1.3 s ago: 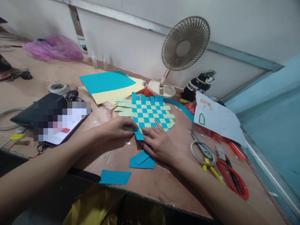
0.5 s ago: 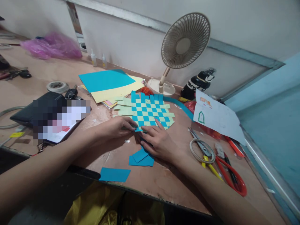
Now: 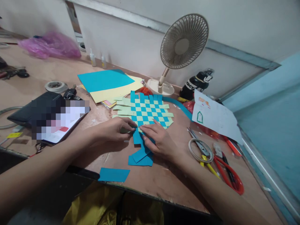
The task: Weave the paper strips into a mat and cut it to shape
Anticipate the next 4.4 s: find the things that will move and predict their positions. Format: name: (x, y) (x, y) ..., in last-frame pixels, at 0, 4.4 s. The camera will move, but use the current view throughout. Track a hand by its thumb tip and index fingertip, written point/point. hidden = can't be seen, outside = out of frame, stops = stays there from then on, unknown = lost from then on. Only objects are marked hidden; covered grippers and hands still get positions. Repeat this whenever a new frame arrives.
blue and green woven paper mat: (146, 112) (153, 113)
scissors with yellow and red handles: (210, 157) (216, 173)
bunch of blue and green paper scraps: (141, 157) (162, 158)
left hand: (131, 135)/(135, 138) (156, 171)/(157, 168)
right hand: (144, 136)/(138, 129) (222, 193)/(199, 168)

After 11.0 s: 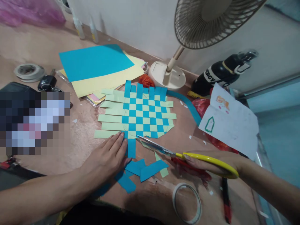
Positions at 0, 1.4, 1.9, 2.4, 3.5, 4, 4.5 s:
scissors with yellow and red handles: (180, 156) hidden (170, 157) hidden (163, 160) (161, 160) (161, 166)
left hand: (130, 156)/(127, 140) (129, 156)/(127, 140) (128, 154)/(127, 140) (128, 153)/(127, 144) (128, 157)/(123, 147) (114, 154)/(123, 147) (111, 158)/(121, 148)

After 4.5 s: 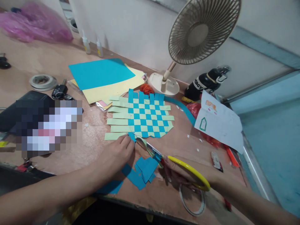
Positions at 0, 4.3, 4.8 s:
blue and green woven paper mat: (143, 116) (154, 121) (154, 122)
scissors with yellow and red handles: (168, 160) (205, 207) (227, 206)
left hand: (121, 158)/(130, 149) (136, 151)/(137, 142) (115, 204)/(135, 155)
right hand: (161, 155)/(169, 180) (177, 173)/(185, 200) unknown

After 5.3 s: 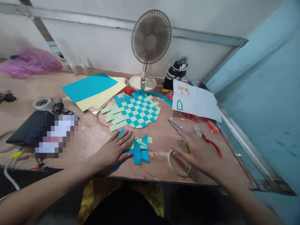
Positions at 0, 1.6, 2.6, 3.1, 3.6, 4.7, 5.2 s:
bunch of blue and green paper scraps: (137, 150) (130, 158) (166, 172) (159, 165) (171, 172) hidden hidden
left hand: (132, 154)/(136, 139) (111, 147)/(113, 134) (167, 164)/(169, 161) (165, 158)/(159, 163) (170, 163)/(177, 163) (112, 127)/(110, 125) (110, 137)/(111, 142)
right hand: (171, 149)/(174, 136) (126, 153)/(121, 146) (175, 155)/(167, 133) (171, 188)/(172, 175) (180, 199)/(173, 183) (204, 200)/(186, 174) (194, 145)/(195, 137)

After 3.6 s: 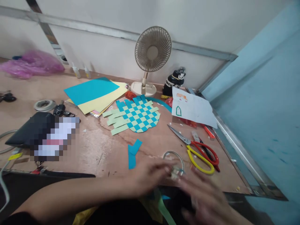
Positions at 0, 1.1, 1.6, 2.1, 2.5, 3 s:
blue and green woven paper mat: (137, 115) (136, 114) (136, 118) (136, 122) stops
scissors with yellow and red handles: (191, 146) (191, 146) (190, 144) (190, 145) (191, 144) (184, 146)
left hand: (172, 167)/(177, 167) (114, 130)/(111, 128) (112, 141)/(113, 145) (122, 150)/(130, 140) (121, 151)/(131, 142) (118, 149)/(130, 141)
right hand: (181, 203)/(176, 186) (204, 203)/(186, 178) (192, 150)/(193, 142) (193, 151)/(194, 141) (193, 152)/(198, 143) (182, 150)/(180, 160)

